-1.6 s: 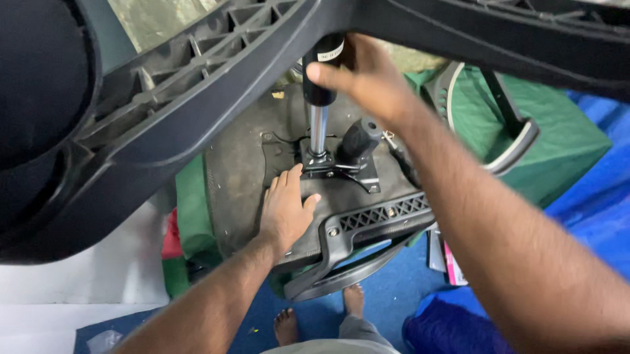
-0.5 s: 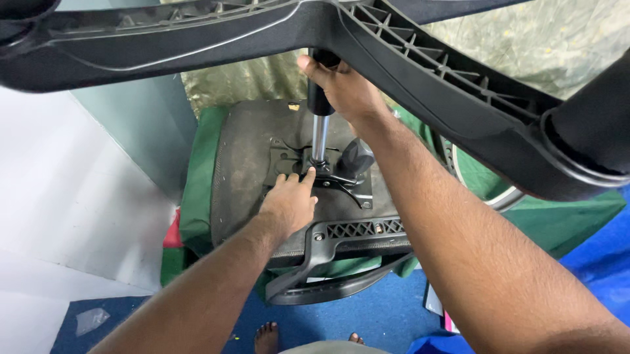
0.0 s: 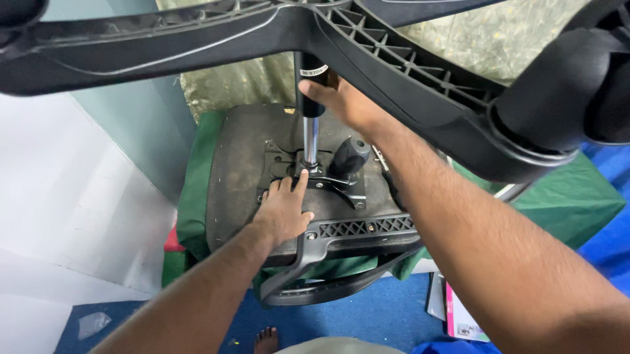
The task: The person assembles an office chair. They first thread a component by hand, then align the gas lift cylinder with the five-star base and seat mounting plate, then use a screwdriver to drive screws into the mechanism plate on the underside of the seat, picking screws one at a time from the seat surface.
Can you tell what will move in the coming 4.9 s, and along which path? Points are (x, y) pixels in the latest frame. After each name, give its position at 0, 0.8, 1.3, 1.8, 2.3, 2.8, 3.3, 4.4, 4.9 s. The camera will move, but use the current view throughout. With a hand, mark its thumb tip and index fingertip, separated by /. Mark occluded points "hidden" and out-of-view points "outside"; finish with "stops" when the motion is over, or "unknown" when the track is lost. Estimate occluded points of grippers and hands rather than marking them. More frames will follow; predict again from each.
five-star chair base with gas lift cylinder: (312, 79) (409, 16) (314, 72) (312, 69) (315, 88) stops
left hand: (311, 217)/(302, 171) (310, 216)/(301, 174) (314, 215)/(302, 173) (318, 210)/(303, 168) (304, 206)/(293, 172) (276, 204)/(263, 188) (272, 210)/(266, 202) (282, 219)/(264, 197) (281, 225)/(262, 198)
right hand: (309, 91)/(320, 86) (294, 86)/(309, 81) (295, 72)/(312, 77) (300, 76)/(311, 74) (351, 147)/(367, 134) (361, 207)/(366, 189) (362, 202)/(364, 196) (361, 212)/(363, 197) (363, 214)/(367, 192)

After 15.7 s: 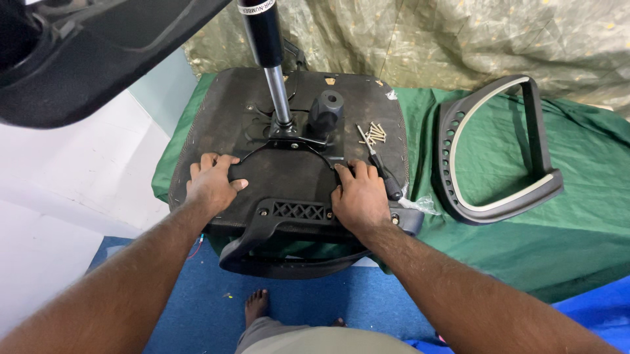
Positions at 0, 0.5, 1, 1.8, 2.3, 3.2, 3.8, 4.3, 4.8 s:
black-handled screwdriver: (384, 172) (384, 172) (384, 172) (390, 167) (429, 162) (449, 146) (436, 164) (414, 143) (400, 113)
metal screw: hidden hidden hidden hidden (364, 148) (362, 142) (351, 147) (340, 162) (338, 153)
left hand: (246, 185)/(236, 161) (245, 186)/(237, 162) (245, 185)/(236, 159) (342, 161)/(332, 161) (362, 148)/(356, 130) (361, 140)/(362, 130) (350, 147)/(352, 141) (337, 166)/(336, 162) (335, 151)/(335, 147)
right hand: (339, 187)/(340, 164) (340, 188)/(340, 166) (338, 186)/(338, 164) (383, 179)/(401, 164) (413, 166)/(428, 158) (430, 153)/(454, 134) (419, 166)/(438, 155) (401, 144)/(417, 132) (388, 112)/(404, 99)

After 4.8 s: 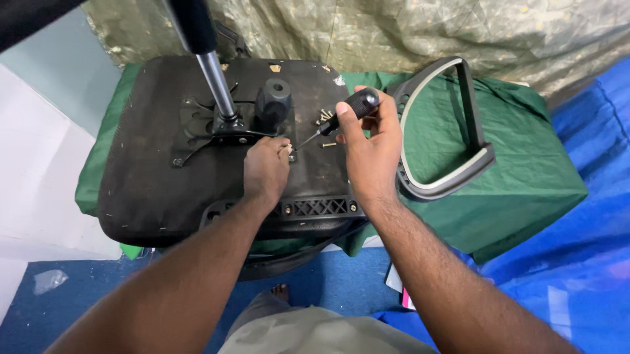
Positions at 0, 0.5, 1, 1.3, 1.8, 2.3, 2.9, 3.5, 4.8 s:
black-handled screwdriver: (351, 108) (333, 102) (324, 94) (323, 89) (301, 88) (298, 91) (313, 95) (305, 105) (311, 108)
left hand: (289, 147)/(288, 143) (295, 152)/(293, 149) (299, 159)/(293, 151) (298, 159)/(294, 150) (290, 159)/(293, 150) (295, 160)/(296, 151) stops
right hand: (340, 107)/(354, 92) (321, 106)/(336, 85) (316, 105)/(320, 79) (314, 101)/(318, 69) (302, 91)/(298, 57) (295, 98)/(294, 65) (311, 103)/(313, 71) (308, 115)/(304, 83) (310, 116)/(318, 91)

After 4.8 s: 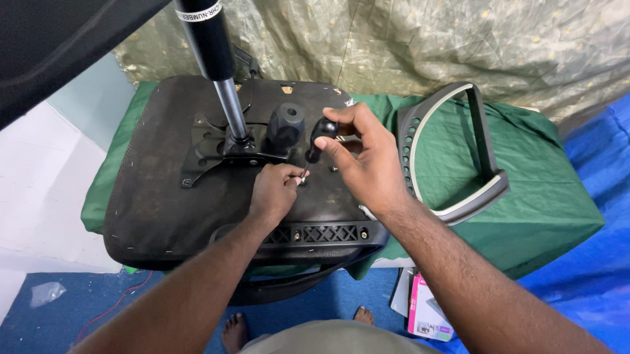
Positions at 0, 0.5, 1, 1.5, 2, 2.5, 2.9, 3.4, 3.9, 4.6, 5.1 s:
black-handled screwdriver: (322, 135) (327, 135) (320, 137) (307, 133) (315, 133) (314, 131) (310, 129) (304, 117) (304, 120) (309, 120) (310, 119)
left hand: (299, 179)/(304, 173) (299, 181)/(303, 173) (298, 178)/(301, 173) (299, 181)/(302, 175) (296, 181)/(299, 174) (297, 179)/(300, 172) (292, 178)/(297, 167) (310, 133)/(295, 96) (307, 134)/(303, 96) (315, 130)/(311, 106) (306, 117)/(303, 98)
right hand: (320, 143)/(330, 118) (329, 143)/(336, 117) (310, 145)/(330, 121) (307, 147)/(303, 112) (319, 140)/(314, 114) (314, 136)/(316, 109) (311, 135)/(306, 108) (292, 126)/(305, 99) (307, 117)/(296, 98) (306, 110)/(303, 97) (309, 107)/(294, 92)

